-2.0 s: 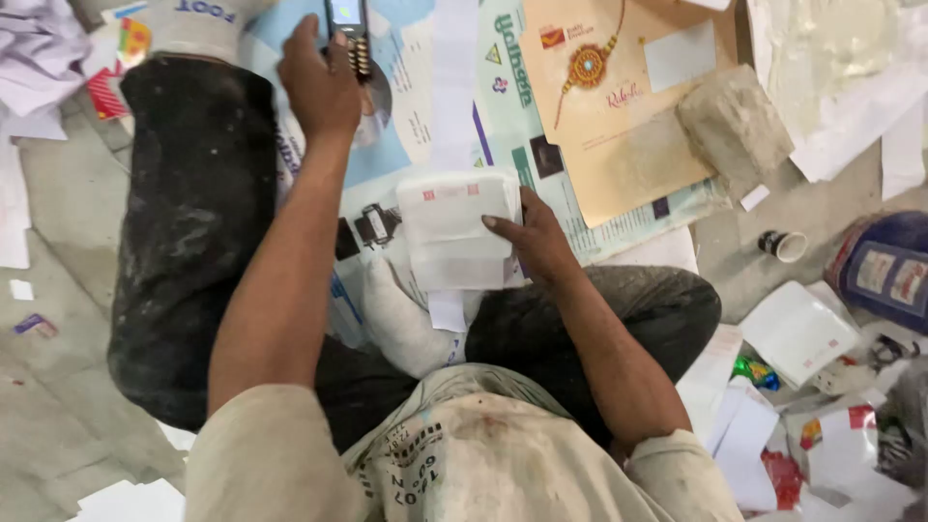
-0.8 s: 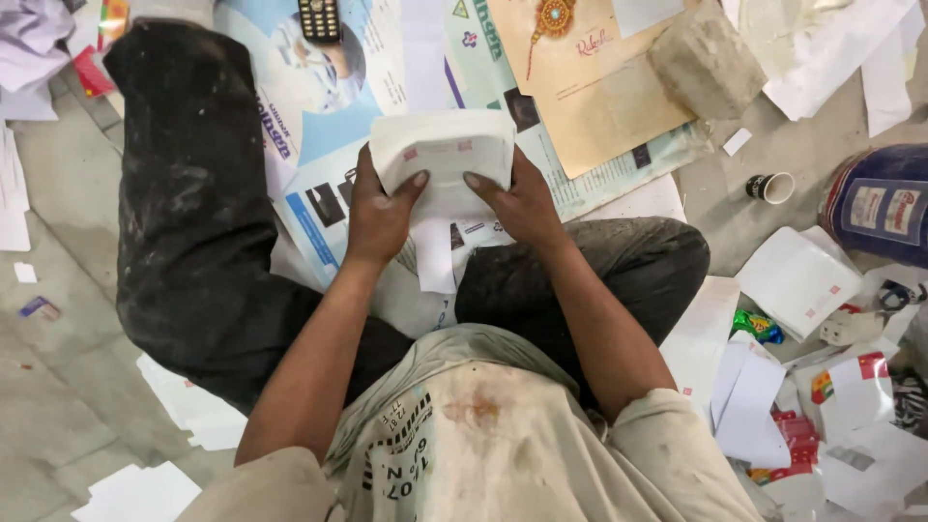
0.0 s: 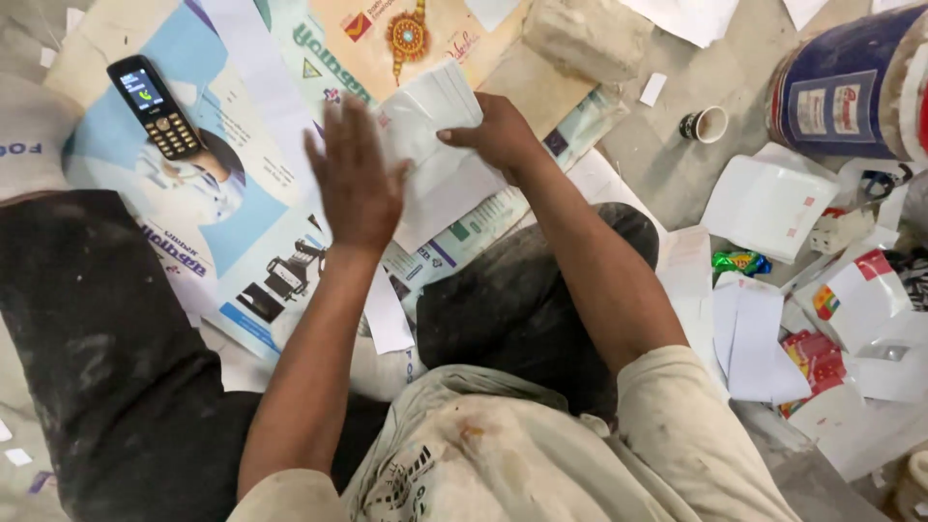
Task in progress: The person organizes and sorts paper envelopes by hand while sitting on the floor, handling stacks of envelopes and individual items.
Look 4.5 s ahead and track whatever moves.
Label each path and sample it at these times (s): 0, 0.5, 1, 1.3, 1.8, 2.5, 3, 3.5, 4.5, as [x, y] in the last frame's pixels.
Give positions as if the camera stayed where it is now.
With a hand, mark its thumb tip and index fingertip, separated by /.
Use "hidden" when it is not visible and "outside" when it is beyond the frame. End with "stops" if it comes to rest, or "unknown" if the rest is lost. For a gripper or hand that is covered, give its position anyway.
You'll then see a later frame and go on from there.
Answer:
stack of white envelopes: [431, 152] [426, 132] [435, 115] [420, 123] [402, 119] [381, 116] [390, 121] [385, 128] [374, 153]
left hand: [409, 163]/[356, 103] [454, 158]/[423, 93] [445, 157]/[413, 80] [381, 195]/[354, 82] [351, 158]/[317, 140] [335, 155]/[312, 130] [342, 150]/[318, 138] [324, 167]/[317, 154] [374, 220]/[323, 208]
right hand: [441, 138]/[443, 113] [455, 106]/[464, 108] [495, 97]/[501, 92] [433, 196]/[393, 166] [422, 200]/[375, 175] [393, 196]/[353, 167] [399, 199]/[352, 169] [394, 207]/[349, 179] [387, 224]/[352, 196]

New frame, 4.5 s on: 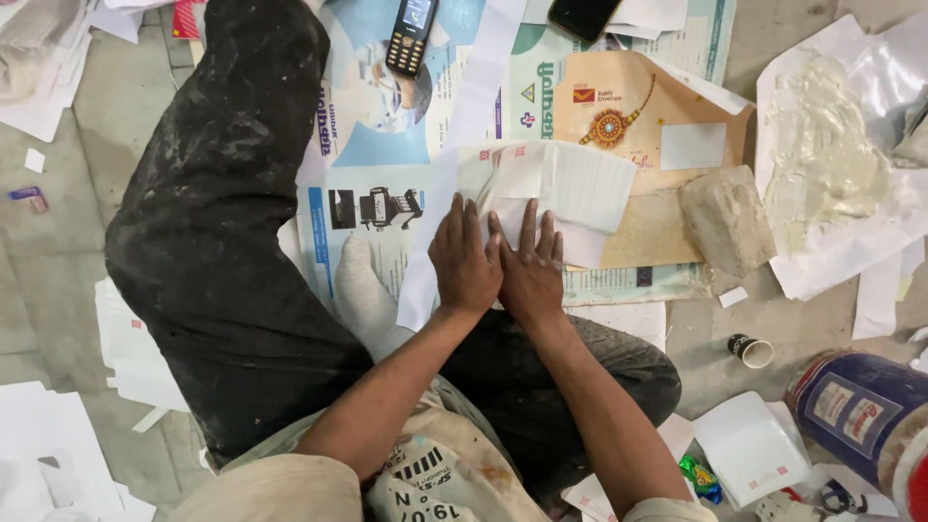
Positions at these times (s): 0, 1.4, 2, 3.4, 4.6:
stack of white envelopes: [539, 196] [545, 193] [549, 186] [579, 199] [564, 200]
grey stone brick: [726, 222] [726, 222] [726, 222] [848, 251] [683, 218]
left hand: [497, 241]/[470, 203] [495, 211]/[471, 180] [483, 173]/[480, 135] [578, 230]/[571, 149] [552, 228]/[555, 149]
right hand: [499, 251]/[493, 212] [504, 250]/[495, 213] [506, 252]/[491, 217] [847, 247]/[891, 216] [561, 251]/[559, 218]

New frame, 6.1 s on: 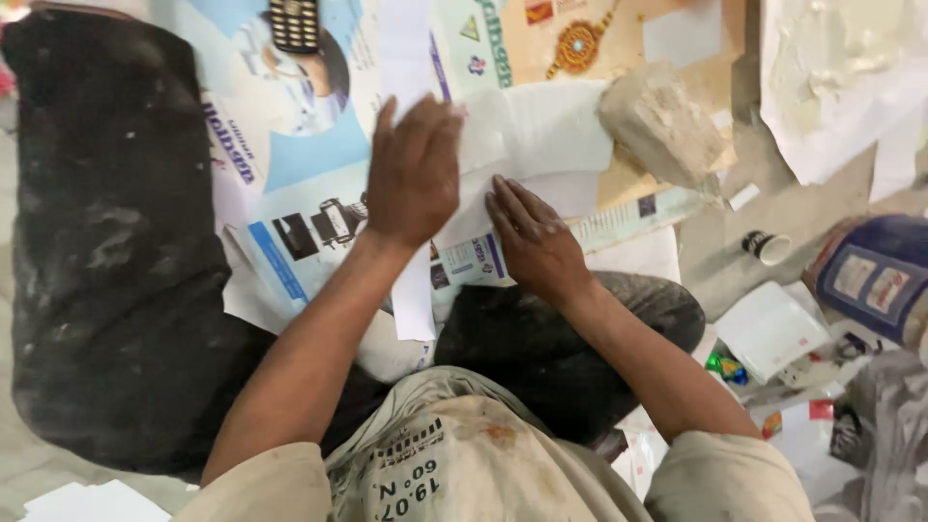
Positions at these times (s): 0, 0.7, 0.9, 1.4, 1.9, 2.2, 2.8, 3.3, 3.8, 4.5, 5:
stack of white envelopes: [515, 145] [525, 158] [511, 164] [515, 153] [509, 158] [495, 160] [514, 151] [524, 154] [515, 129] [513, 147] [519, 139]
grey stone brick: [663, 125] [658, 116] [576, 137] [633, 127] [619, 133] [555, 148] [649, 139] [661, 144] [734, 133] stops
left hand: [451, 141]/[457, 115] [529, 186]/[480, 106] [528, 183]/[474, 105] [521, 190]/[461, 102] [523, 190]/[452, 108] [528, 182]/[456, 98] [524, 190]/[463, 110] [508, 189]/[454, 114] [517, 178]/[454, 99] [516, 186]/[454, 106] [520, 182]/[450, 96]
right hand: [508, 229]/[496, 195] [661, 126]/[703, 74] [576, 148]/[558, 115] [617, 134]/[613, 99] [607, 146]/[609, 104] [541, 161]/[516, 126] [645, 164]/[640, 131] [645, 162]/[646, 126] [527, 168]/[505, 120] [602, 145]/[604, 95] [568, 126]/[568, 73]

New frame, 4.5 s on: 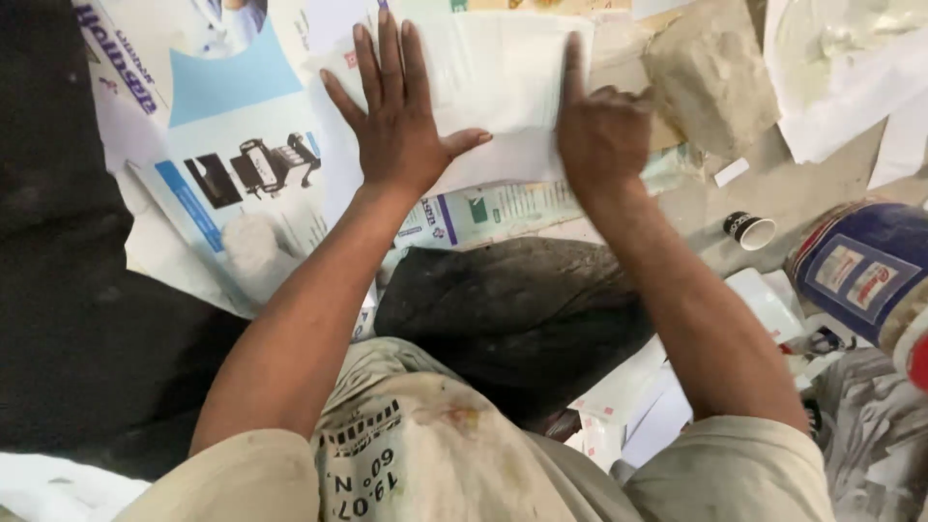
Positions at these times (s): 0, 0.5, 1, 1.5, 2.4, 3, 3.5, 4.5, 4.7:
stack of white envelopes: [471, 94] [480, 85] [473, 85] [473, 81] [469, 76] [458, 93] [454, 88] [552, 98] [552, 98]
left hand: [478, 143]/[396, 38] [483, 139]/[394, 27] [467, 147]/[393, 46] [473, 132]/[394, 26] [476, 132]/[391, 22] [478, 139]/[386, 24] [476, 150]/[382, 25] [455, 70]/[450, 15] [475, 79]/[464, 26]
right hand: [576, 97]/[579, 34] [536, 71]/[535, 3] [586, 173]/[622, 116] [598, 150]/[595, 85] [549, 121]/[549, 57] [533, 85]/[530, 14] [532, 71]/[518, 5] [658, 333]/[638, 311] [644, 366]/[672, 359]

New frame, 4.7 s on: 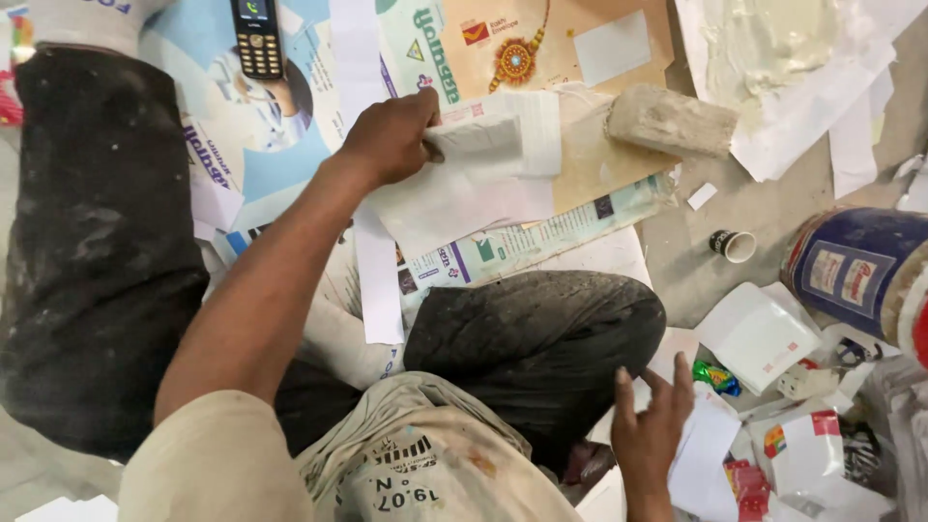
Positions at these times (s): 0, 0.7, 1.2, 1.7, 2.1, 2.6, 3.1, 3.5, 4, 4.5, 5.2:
black keypad mobile phone: [257, 32] [257, 32] [257, 32] [257, 32] [257, 32] [257, 32] outside outside [72, 32] hidden hidden
stack of white envelopes: [515, 157] [515, 157] [515, 157] [476, 160] [477, 159] [434, 172] [440, 170] [432, 174] [432, 170] stops
smaller bunch of white envelopes: [447, 177] outside [85, 310] outside stops
left hand: [435, 152]/[419, 117] outside [72, 326]/[51, 319] [424, 146]/[419, 111] [450, 117]/[460, 106] [261, 83]/[231, 52] [275, 57]/[230, 11] [254, 22]/outside [203, 75]/[150, 22] [255, 500]/[234, 480] outside
right hand: [624, 379]/[650, 370] [444, 306]/[442, 272] [472, 319]/[486, 298] [450, 258]/[453, 212] [439, 248]/[451, 205] [464, 190]/[459, 181] stops

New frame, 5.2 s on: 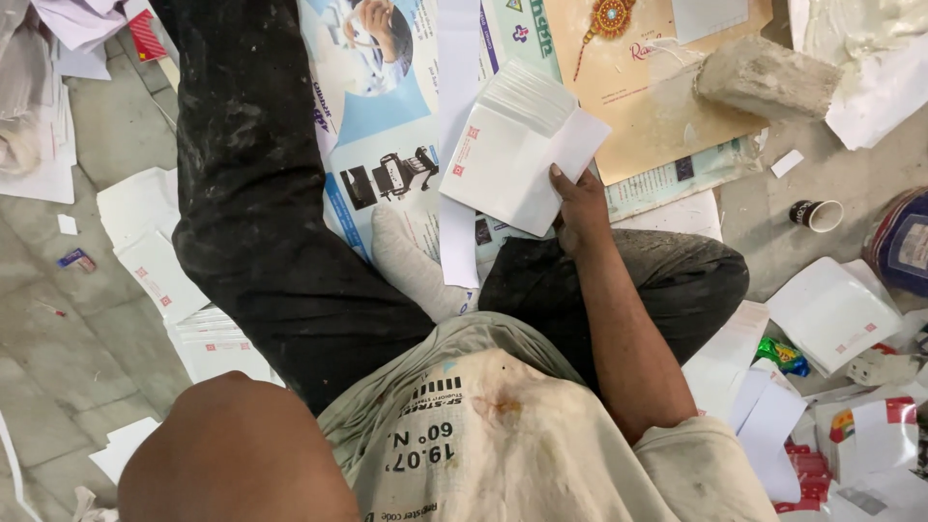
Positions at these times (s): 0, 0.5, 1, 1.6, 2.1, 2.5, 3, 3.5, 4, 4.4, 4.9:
stack of white envelopes: [522, 149] [522, 150] [520, 147] [545, 160] [476, 149] [479, 175] [481, 172] [412, 124] [395, 139] [397, 144] [383, 152]
left hand: [323, 470]/[299, 450] [335, 497]/[300, 449] unknown
right hand: [555, 168]/[551, 159] [554, 168]/[551, 158] [556, 164]/[554, 151] [580, 178]/[575, 165] [536, 172]/[538, 163] [528, 200]/[515, 180] [519, 194]/[525, 193] [436, 186]/[435, 185] [483, 206]/[488, 192] [457, 122]/[460, 111] [452, 97]/[443, 105]

